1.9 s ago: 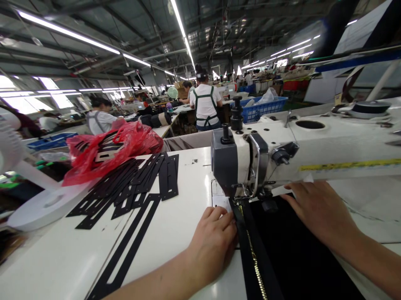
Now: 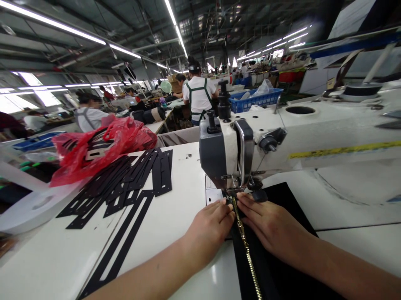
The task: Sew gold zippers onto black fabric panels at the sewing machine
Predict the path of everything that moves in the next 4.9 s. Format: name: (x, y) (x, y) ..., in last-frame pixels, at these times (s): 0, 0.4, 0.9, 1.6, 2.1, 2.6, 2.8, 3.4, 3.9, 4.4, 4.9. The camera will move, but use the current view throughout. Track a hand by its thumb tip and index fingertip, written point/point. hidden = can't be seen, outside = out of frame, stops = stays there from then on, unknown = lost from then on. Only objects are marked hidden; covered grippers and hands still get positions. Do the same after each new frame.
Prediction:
black fabric panel with gold zipper: (273, 246) (271, 233) (277, 228) (271, 218) (266, 212) (263, 207) (263, 207) (267, 204) (268, 205) (261, 200) (271, 210)
left hand: (235, 217)/(238, 215) (234, 217)/(236, 215) (236, 231)/(240, 226) (234, 218)/(236, 216) (231, 210)/(233, 210) (235, 220)/(238, 213) (236, 219)/(237, 213) (238, 221)/(240, 212) (229, 224)/(238, 217) (232, 210)/(229, 211) (237, 227)/(238, 221)
right hand: (247, 213)/(235, 205) (242, 223)/(239, 219) (255, 243)/(242, 218) (248, 222)/(238, 203) (242, 205)/(230, 195) (241, 200)/(236, 200) (241, 198)/(236, 199) (242, 191)/(238, 198) (255, 241)/(239, 220) (245, 203)/(240, 209) (259, 237)/(238, 226)

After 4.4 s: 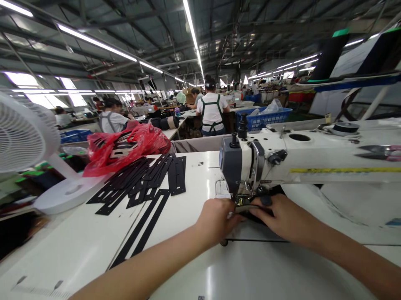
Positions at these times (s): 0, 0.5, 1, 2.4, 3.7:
black fabric panel with gold zipper: (266, 208) (275, 217) (274, 207) (268, 200) (265, 200)
left hand: (240, 215)/(237, 216) (244, 228)/(245, 225) (243, 214)/(245, 216) (241, 214)/(240, 212) (238, 212)/(238, 213)
right hand: (253, 208)/(247, 213) (263, 238)/(245, 229) (256, 224)/(241, 218) (256, 210)/(242, 205) (253, 207)/(241, 206)

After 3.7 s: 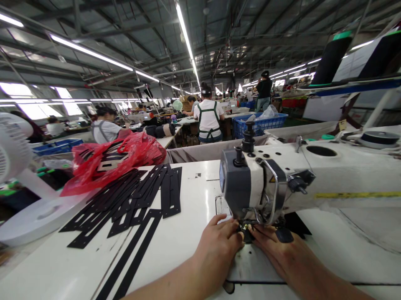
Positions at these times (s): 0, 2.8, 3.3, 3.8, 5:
black fabric panel with gold zipper: (276, 223) (314, 281) (324, 288) (312, 290) (300, 286)
left hand: (244, 239)/(244, 240) outside outside/(336, 297) (240, 250)/(244, 243) (243, 242)/(245, 242)

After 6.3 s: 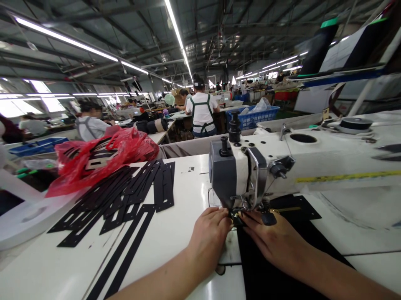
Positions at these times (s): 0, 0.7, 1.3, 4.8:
right hand: (249, 224)/(236, 218) (248, 220)/(238, 217) (245, 228)/(242, 208) unknown

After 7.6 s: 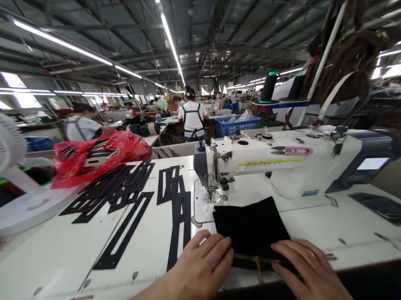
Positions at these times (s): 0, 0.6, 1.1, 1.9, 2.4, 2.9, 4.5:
black fabric panel with gold zipper: (252, 233) (245, 228) (250, 250) (255, 239) (253, 239) (251, 231) (239, 235)
black slotted zipper frame strip: (180, 229) (180, 229) (180, 229) (180, 229) (180, 229) (171, 243) (176, 240)
left hand: (230, 265)/(238, 253) (246, 242)/(247, 247) (215, 261)/(220, 230) (238, 266)/(227, 209) (238, 273)/(227, 207) (169, 296)/(179, 258) (177, 278)/(189, 258)
right hand: (293, 278)/(278, 274) (274, 240)/(274, 244) (224, 202)/(222, 202) (255, 197)/(257, 195) (233, 230)/(226, 210) (231, 232)/(223, 208) (213, 206)/(205, 200)

